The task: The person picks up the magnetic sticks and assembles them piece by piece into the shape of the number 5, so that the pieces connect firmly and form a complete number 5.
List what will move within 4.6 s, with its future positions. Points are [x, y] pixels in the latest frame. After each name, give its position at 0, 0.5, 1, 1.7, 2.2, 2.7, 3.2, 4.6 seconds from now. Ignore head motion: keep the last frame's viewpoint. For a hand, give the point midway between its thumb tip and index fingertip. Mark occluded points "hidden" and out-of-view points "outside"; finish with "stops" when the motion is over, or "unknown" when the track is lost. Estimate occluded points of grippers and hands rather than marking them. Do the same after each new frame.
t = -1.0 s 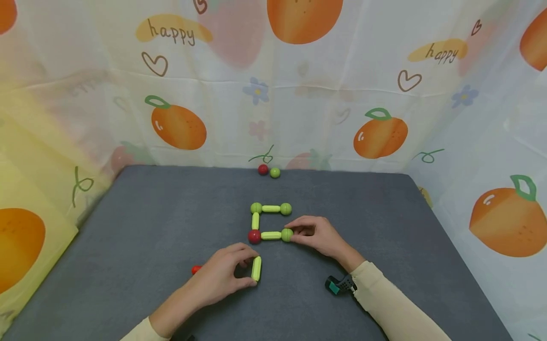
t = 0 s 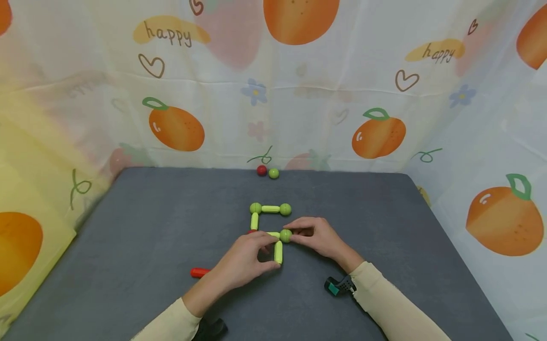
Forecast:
left hand: [275, 254] [282, 250] [284, 251] [284, 252] [268, 222] [249, 174] [257, 169] [255, 182]

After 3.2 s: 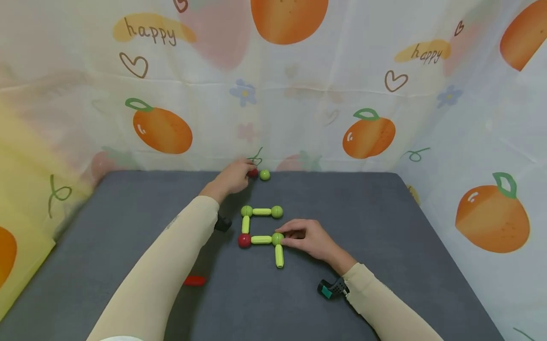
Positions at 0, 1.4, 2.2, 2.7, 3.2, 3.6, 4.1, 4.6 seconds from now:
red magnetic ball: [253, 172] [247, 182] [255, 221] [261, 241] [268, 254] [276, 265] [278, 276] [280, 275]
left hand: [247, 170] [245, 184] [252, 224] [258, 244] [265, 257] [272, 268] [274, 280] [276, 278]

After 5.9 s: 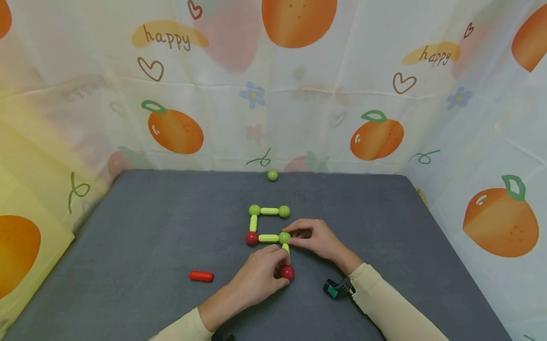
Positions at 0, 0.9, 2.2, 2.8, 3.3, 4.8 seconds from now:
red magnetic stick: [202, 277] hidden [202, 275] [210, 274] [238, 269] [267, 272]
left hand: [284, 275] [257, 249] [203, 277] [212, 277] [239, 272] [267, 273]
right hand: [281, 236] [286, 227] [282, 271] stops

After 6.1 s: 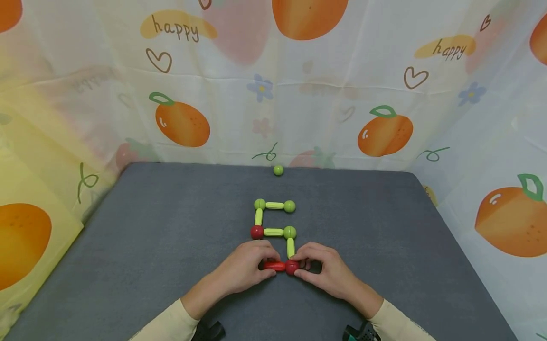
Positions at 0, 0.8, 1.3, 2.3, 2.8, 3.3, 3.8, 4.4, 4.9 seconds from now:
green magnetic ball: [279, 170] [279, 170] [279, 170] [280, 172] [281, 174] [282, 175] [284, 176] [267, 176] [255, 191]
left hand: [274, 267] [264, 195] [268, 174] [273, 172] [277, 175] [276, 176] [280, 176] [262, 175] [249, 192]

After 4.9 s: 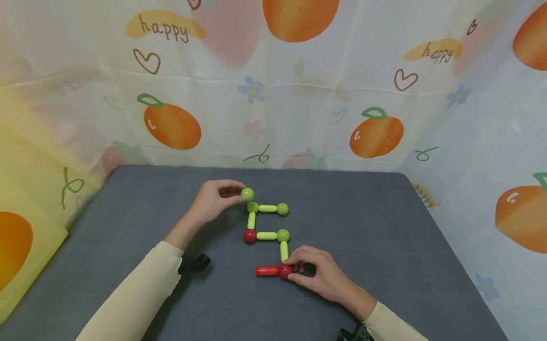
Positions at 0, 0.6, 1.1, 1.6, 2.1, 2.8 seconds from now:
green magnetic ball: [247, 194] [242, 232] [246, 244] [245, 261] [248, 268] [249, 269]
left hand: [241, 195] [236, 230] [241, 244] [241, 261] [243, 269] [244, 270]

